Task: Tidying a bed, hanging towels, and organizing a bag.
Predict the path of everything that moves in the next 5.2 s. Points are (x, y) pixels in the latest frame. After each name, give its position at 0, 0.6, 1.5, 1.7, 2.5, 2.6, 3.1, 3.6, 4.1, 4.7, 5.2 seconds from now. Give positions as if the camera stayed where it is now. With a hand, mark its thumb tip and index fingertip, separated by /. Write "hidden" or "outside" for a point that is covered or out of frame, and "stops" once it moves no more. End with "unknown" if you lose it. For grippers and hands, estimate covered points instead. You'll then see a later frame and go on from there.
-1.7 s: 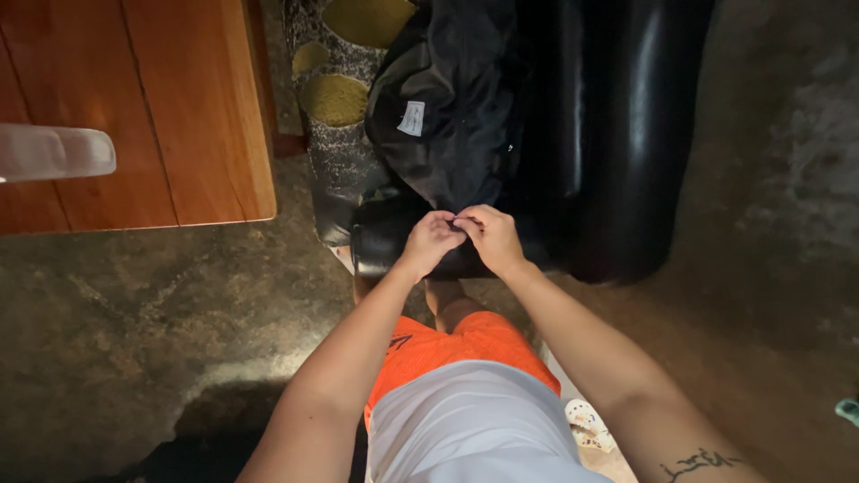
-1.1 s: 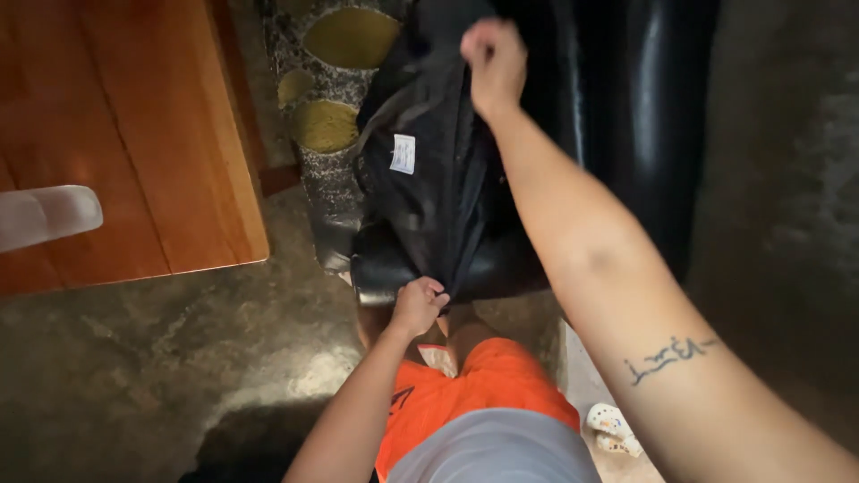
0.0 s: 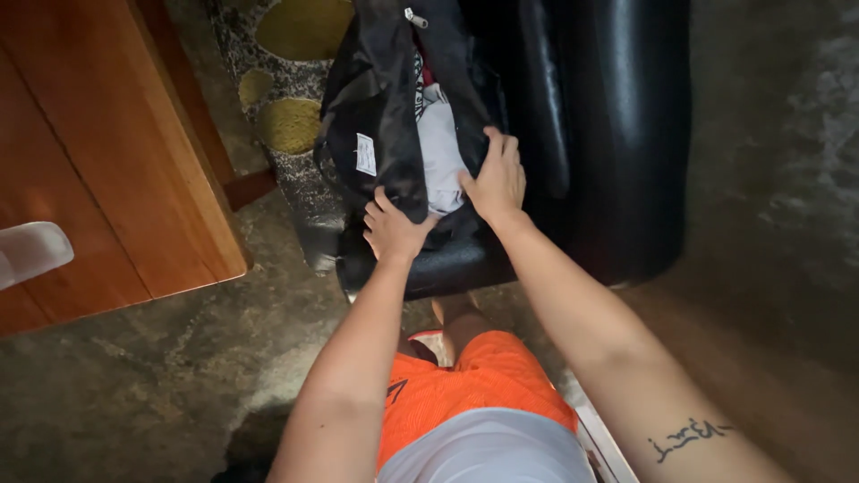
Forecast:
pale grey garment: (440, 154) (440, 154) (440, 154) (440, 154) (447, 126) (447, 123) (453, 135) (464, 135) (435, 135) (408, 162) (408, 162)
black-and-white patterned cloth: (419, 91) (419, 91) (419, 91) (419, 91) (400, 121) (391, 112) (366, 117) (347, 113) stops
left hand: (434, 217)/(377, 188) (348, 213)/(318, 157) (372, 223)/(319, 150) (375, 217)/(319, 144) (410, 186)/(422, 149) (406, 183)/(402, 151) (384, 229)/(373, 158) (375, 225)/(357, 157) (368, 225)/(360, 142) (350, 190)/(332, 125) (386, 37)/(368, 9)
right hand: (464, 172)/(488, 132) (496, 148)/(511, 120) (515, 139)/(534, 71) (523, 133)/(536, 72) (452, 182)/(449, 142) (467, 179)/(467, 142) (458, 155)/(496, 132) (501, 129)/(518, 117) (459, 149)/(446, 121) (379, 65)/(403, 56) (384, 59)/(395, 45)

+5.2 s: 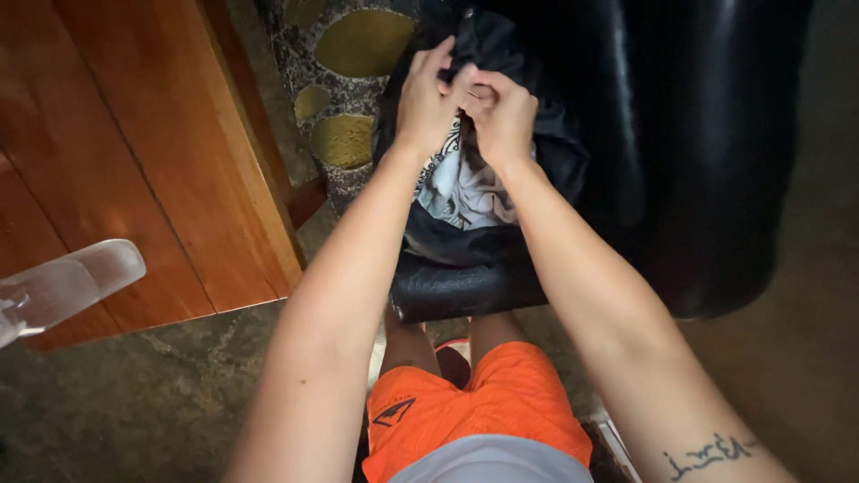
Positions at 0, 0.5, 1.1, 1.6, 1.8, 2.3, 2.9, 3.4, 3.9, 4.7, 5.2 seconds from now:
black duffel bag: (481, 141) (491, 140) (492, 138) (471, 135) (475, 140) (470, 138) (463, 128) (469, 123) stops
left hand: (468, 70)/(450, 42) (452, 2)/(448, 17) (468, 32)/(423, 36) (485, 201)/(474, 221) (488, 206)/(473, 224) (414, 195)/(373, 183) (427, 211)/(421, 204) (482, 261)/(470, 240) (543, 335)/(541, 312) outside outside
right hand: (463, 92)/(474, 77) (479, 73)/(493, 73) (509, 234)/(524, 244) (502, 262)/(520, 275) (512, 291)/(525, 300) (519, 275)/(528, 266) (540, 192)/(573, 180) (580, 215)/(559, 188) (532, 215)/(525, 207) (316, 432)/(309, 399) outside

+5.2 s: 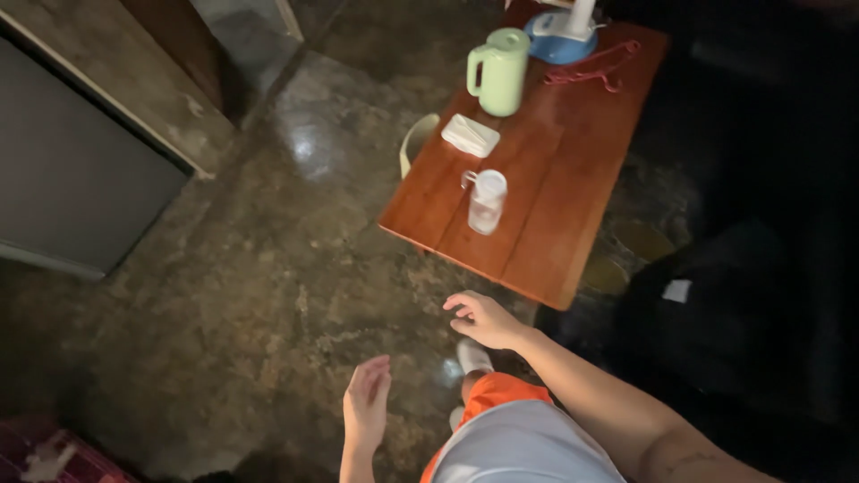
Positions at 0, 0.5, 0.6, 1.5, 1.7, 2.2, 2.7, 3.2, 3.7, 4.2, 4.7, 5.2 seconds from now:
left hand: (385, 373)/(385, 360) (317, 268)/(318, 258) (303, 248)/(304, 238) (201, 142)/(203, 134) (218, 97)/(221, 88) (213, 14)/(217, 11) outside outside outside outside outside outside
right hand: (454, 324)/(448, 308) (395, 240)/(391, 231) (381, 225)/(376, 216) (264, 112)/(266, 107) (298, 84)/(301, 79) outside outside outside outside outside outside outside

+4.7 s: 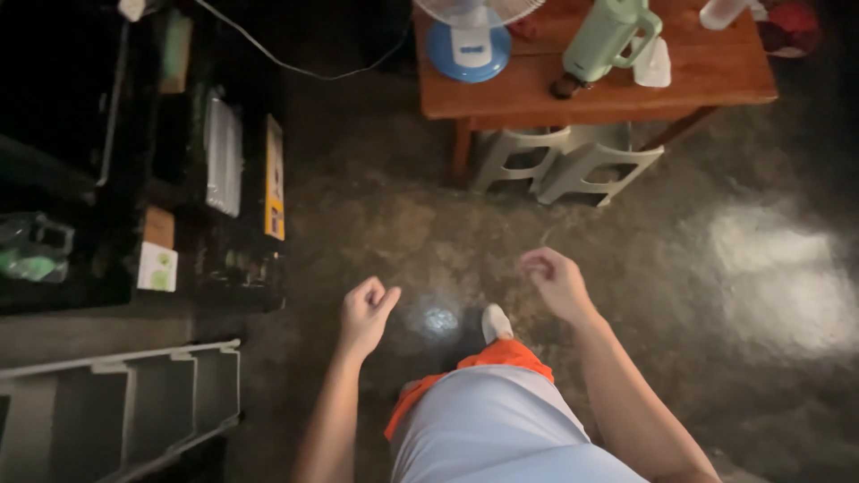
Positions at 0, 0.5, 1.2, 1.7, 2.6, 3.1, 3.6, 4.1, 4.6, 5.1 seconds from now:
green and white mosquito swatter: hidden hidden outside outside outside outside (178, 99) (240, 99) (345, 211) (366, 363)
left hand: (394, 291)/(372, 308) (439, 225)/(426, 243) (221, 198)/(227, 211) (100, 163)/(98, 161) outside (54, 81)/(38, 93) (228, 184)/(249, 189) (309, 192)/(318, 193) (373, 271)/(366, 270) (471, 406)/(462, 407)
right hand: (532, 273)/(520, 264) (548, 187)/(536, 182) (362, 178)/(354, 174) (260, 154)/(252, 151) (101, 41)/(90, 39) (149, 95)/(141, 89) (231, 168)/(222, 180) (295, 156)/(287, 161) (361, 216)/(369, 222) (373, 326)/(387, 333)

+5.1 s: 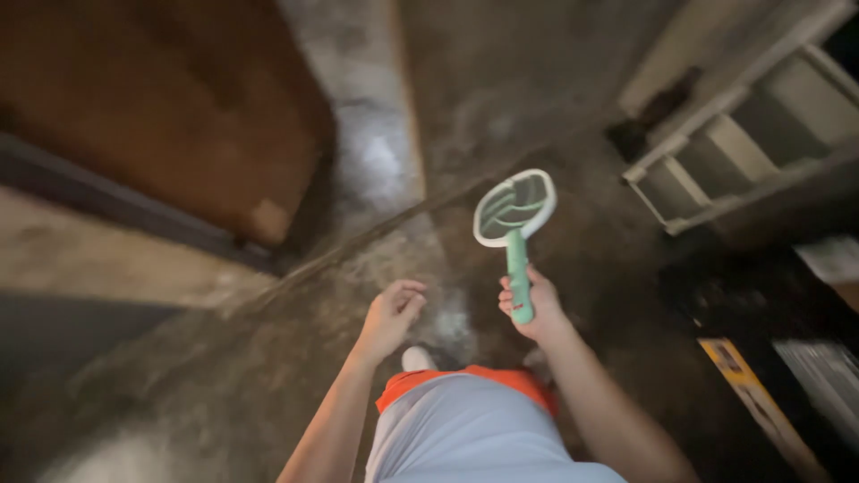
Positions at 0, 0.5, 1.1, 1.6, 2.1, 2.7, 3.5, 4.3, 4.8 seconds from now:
green and white mosquito swatter: (515, 235) (276, 252) (167, 238) (93, 169) (119, 76) outside outside outside outside
left hand: (423, 300)/(425, 291) (239, 327)/(239, 316) (148, 310)/(147, 302) (60, 271)/(61, 265) (44, 122)/(52, 119) (159, 28)/(163, 23) outside outside outside
right hand: (530, 265)/(517, 273) (319, 265)/(313, 281) (222, 247)/(223, 263) (153, 208)/(151, 225) (160, 129)/(158, 147) (236, 47)/(231, 59) outside outside outside

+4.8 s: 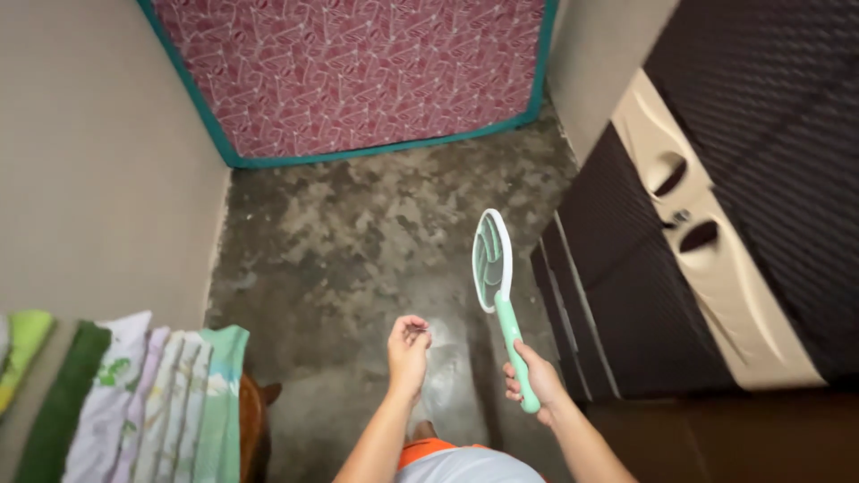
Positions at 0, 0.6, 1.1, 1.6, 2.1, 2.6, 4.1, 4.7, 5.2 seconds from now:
green and white mosquito swatter: (502, 301) (474, 182) (454, 69) (452, 19) (533, 30) outside outside (607, 14) outside
left hand: (426, 336)/(422, 324) (410, 214)/(411, 205) (406, 122)/(405, 114) (398, 45)/(399, 38) outside outside outside outside outside
right hand: (516, 342)/(508, 356) (480, 214)/(475, 220) (463, 96)/(456, 102) (454, 38)/(448, 46) (519, 39)/(514, 47) outside/(545, 0) outside (580, 21)/(577, 31) outside

